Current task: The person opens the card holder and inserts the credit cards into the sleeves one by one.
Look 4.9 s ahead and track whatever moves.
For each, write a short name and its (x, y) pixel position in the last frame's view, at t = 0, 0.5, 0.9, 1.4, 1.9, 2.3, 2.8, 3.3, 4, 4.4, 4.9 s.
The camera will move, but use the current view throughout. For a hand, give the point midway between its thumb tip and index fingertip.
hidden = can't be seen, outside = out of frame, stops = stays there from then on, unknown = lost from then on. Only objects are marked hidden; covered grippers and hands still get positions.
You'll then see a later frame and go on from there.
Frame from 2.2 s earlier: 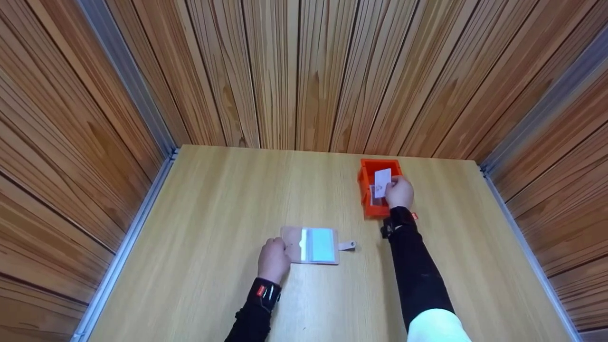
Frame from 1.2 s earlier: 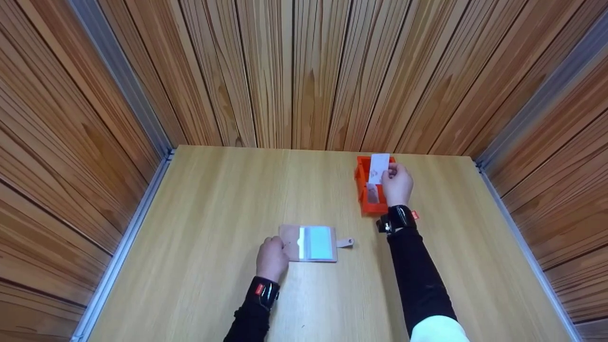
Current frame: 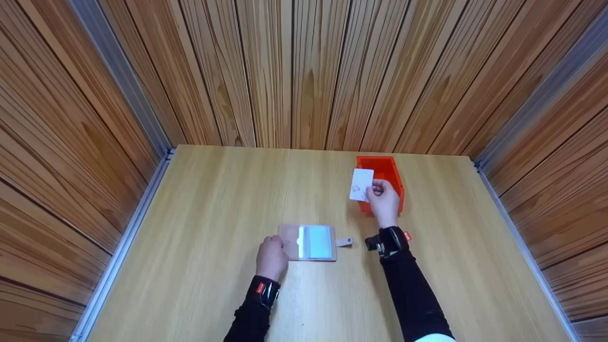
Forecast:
white credit card: (361, 185) (352, 193) (346, 200) (341, 204) (332, 211) (324, 217) (316, 221) (315, 223) (313, 224) (309, 226) (306, 229)
left hand: (287, 250) (287, 249) (289, 247) (290, 240) (298, 226) (306, 222) (311, 219) (312, 221) (310, 221) (306, 222) (303, 226)
right hand: (375, 187) (366, 195) (359, 201) (354, 205) (346, 212) (338, 219) (331, 222) (329, 225) (330, 224) (334, 225) (334, 235)

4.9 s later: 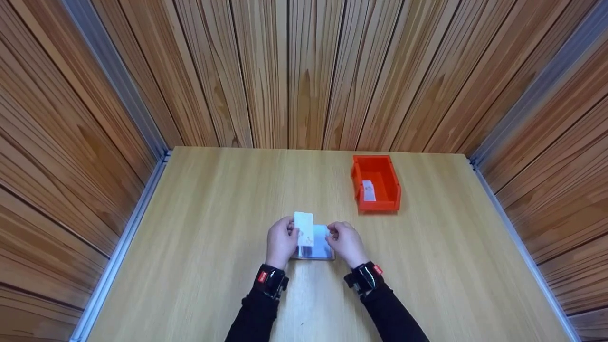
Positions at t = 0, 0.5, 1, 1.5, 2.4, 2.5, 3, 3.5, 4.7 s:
white credit card: (304, 229) (301, 231) (300, 235) (299, 239) (301, 239) (301, 240) (302, 239) (305, 240) (317, 242)
left hand: (301, 225) (299, 228) (298, 230) (297, 235) (299, 234) (299, 234) (302, 237) (302, 238) (313, 242)

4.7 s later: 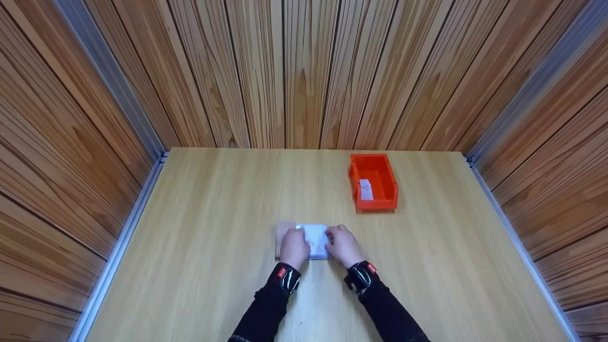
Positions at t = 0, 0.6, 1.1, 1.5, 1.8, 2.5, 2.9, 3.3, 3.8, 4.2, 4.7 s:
left hand: (310, 241) (309, 243) (304, 234) (296, 233) (290, 231) (284, 234) (284, 235) stops

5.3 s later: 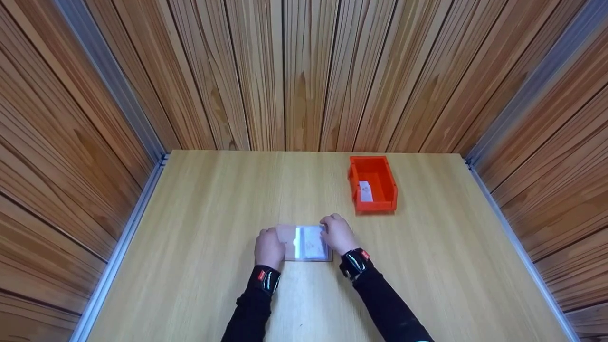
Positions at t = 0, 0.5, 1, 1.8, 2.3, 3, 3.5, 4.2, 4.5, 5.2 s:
white credit card: (314, 243) (314, 243) (314, 243) (314, 243) (313, 242) (310, 240) (306, 240) (299, 241) (293, 241) (291, 242)
right hand: (326, 229) (325, 228) (324, 229) (325, 229) (324, 227) (318, 220) (313, 219) (308, 230) (307, 233) (306, 238)

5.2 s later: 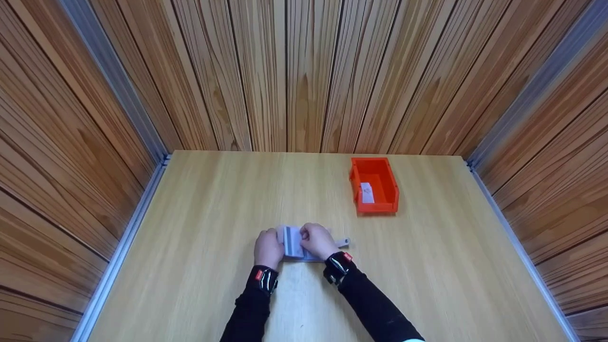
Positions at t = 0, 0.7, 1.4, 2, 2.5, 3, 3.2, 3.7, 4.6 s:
right hand: (307, 239) (305, 241) (304, 240) (305, 241) (304, 241) (304, 240) (304, 240) (308, 237) (360, 199)

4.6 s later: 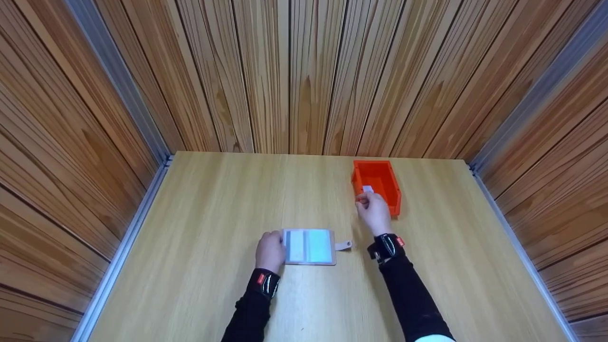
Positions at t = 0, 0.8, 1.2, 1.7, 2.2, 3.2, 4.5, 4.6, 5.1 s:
right hand: (362, 202) (376, 193) (376, 194) (375, 197) stops

